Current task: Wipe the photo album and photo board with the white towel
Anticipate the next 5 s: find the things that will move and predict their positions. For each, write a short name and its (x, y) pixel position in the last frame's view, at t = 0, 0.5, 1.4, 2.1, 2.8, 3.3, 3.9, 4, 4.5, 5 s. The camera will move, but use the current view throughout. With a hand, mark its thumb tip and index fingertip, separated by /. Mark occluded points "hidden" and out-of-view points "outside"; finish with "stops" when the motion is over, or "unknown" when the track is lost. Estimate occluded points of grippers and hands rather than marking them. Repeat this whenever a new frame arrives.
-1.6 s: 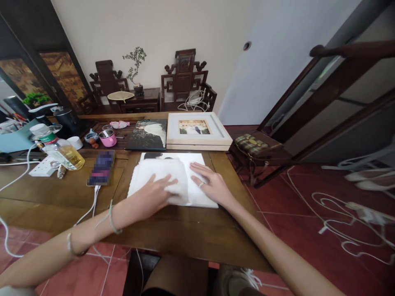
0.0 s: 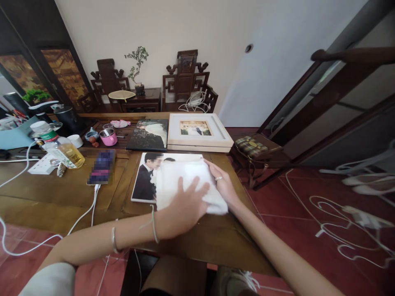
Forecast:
white towel: (189, 183) (160, 165) (118, 168) (136, 177) (152, 185) (139, 182) (138, 180) (138, 181) (137, 181) (148, 160)
white wedding photo board with wooden stand: (175, 178) (175, 178) (177, 181) (218, 154) (196, 181) (177, 183) stops
left hand: (202, 208)/(203, 209) (171, 185)/(181, 180) (121, 179)/(123, 188) unknown
right hand: (209, 165)/(201, 159) (204, 169)/(203, 159) (162, 200)/(149, 191) (249, 160)/(241, 161) (230, 197)/(228, 185) (213, 194)/(213, 204) (194, 181)/(195, 171) stops

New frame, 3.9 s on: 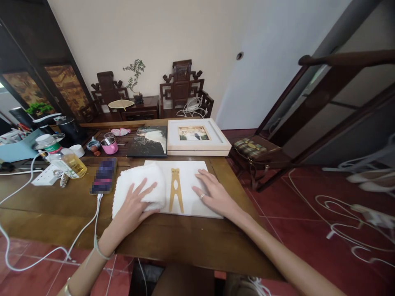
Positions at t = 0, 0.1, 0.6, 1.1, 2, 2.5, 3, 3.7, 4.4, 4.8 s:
white towel: (140, 187) (140, 188) (139, 188) (149, 166) (148, 171) (148, 175) (148, 203) (148, 194) (144, 186) (146, 189)
left hand: (156, 211)/(156, 207) (156, 211)/(156, 207) (154, 211)/(155, 208) (147, 181)/(161, 179) (148, 188)/(163, 186) (147, 193)/(163, 189) (145, 223)/(157, 227) (145, 214)/(164, 213) (143, 205)/(158, 204) (142, 210)/(158, 209)

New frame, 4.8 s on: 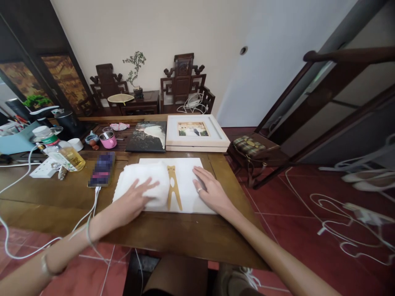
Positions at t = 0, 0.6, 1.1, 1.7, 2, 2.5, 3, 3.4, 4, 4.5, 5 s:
white towel: (143, 183) (142, 206) (166, 159) (152, 158) (184, 160) (143, 185) (147, 160) (162, 192) (173, 203) (189, 197) (172, 170)
left hand: (139, 203)/(156, 203) (136, 223)/(155, 225) (178, 164)/(179, 167) (161, 165)/(164, 168) (189, 169)/(197, 170) (139, 202)/(155, 202) (149, 174)/(161, 173) (157, 212)/(179, 210) (179, 228)/(186, 222) (202, 225)/(203, 218) (177, 186)/(187, 181)
right hand: (194, 180)/(191, 170) (195, 180)/(190, 169) (195, 180)/(190, 170) (194, 180)/(189, 169) (195, 180)/(189, 169) (195, 180)/(191, 169) (195, 180)/(191, 169) (195, 180)/(191, 169) (197, 179)/(191, 169) (209, 170)/(199, 164) (198, 181)/(190, 171)

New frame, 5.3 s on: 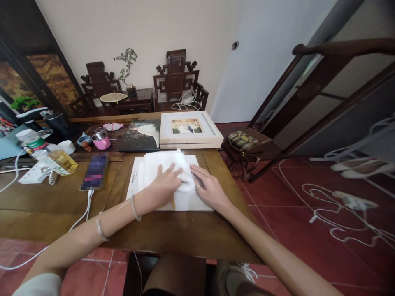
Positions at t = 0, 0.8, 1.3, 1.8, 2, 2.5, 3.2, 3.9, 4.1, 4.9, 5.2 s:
white towel: (165, 169) (164, 164) (164, 169) (163, 207) (158, 171) (158, 203) (137, 200) (132, 182) (129, 215) (154, 159) (152, 159)
left hand: (168, 189)/(181, 187) (166, 179)/(179, 180) (158, 189)/(178, 187) (158, 230)/(175, 229) (156, 190)/(174, 187) (150, 226)/(173, 223) (129, 226)/(150, 225) (124, 204)/(145, 201) (118, 242)/(138, 245) (154, 170)/(165, 174) (153, 165)/(161, 170)

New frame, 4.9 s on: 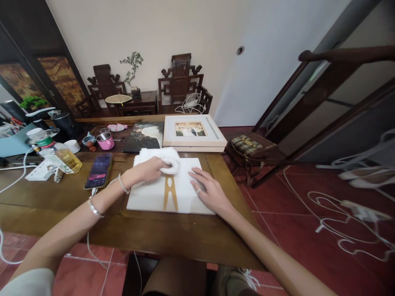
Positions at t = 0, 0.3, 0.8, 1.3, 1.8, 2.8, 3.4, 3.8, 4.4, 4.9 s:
white towel: (157, 160) (155, 160) (170, 156) (168, 190) (178, 175) (168, 207) (168, 208) (148, 164) (151, 180) (137, 211)
left hand: (156, 172)/(168, 176) (156, 167)/(164, 171) (175, 166)/(179, 170) (174, 210)/(180, 208) (186, 195)/(194, 194) (176, 235)/(184, 229) (175, 233)/(182, 228) (147, 181)/(164, 178) (145, 198)/(167, 199) (121, 238)/(149, 242)
right hand: (192, 181)/(186, 174) (192, 181)/(185, 174) (192, 181)/(185, 174) (197, 185)/(186, 174) (205, 172)/(197, 165) (195, 184)/(188, 172) stops

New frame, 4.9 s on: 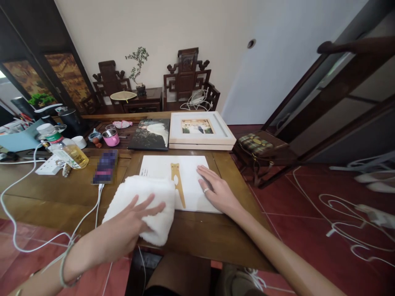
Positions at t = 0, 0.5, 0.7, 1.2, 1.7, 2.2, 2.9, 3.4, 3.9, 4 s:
white towel: (143, 206) (148, 156) (147, 185) (150, 165) (157, 207) (160, 160) (161, 155) (183, 158) (173, 163) (172, 169)
left hand: (127, 232)/(155, 237) (142, 168)/(156, 172) (136, 203)/(159, 208) (146, 181)/(165, 179) (151, 233)/(170, 238) (165, 171)/(177, 173) (164, 162)/(171, 167) (186, 165)/(193, 170) (176, 181)/(188, 177) (179, 191)/(188, 186)

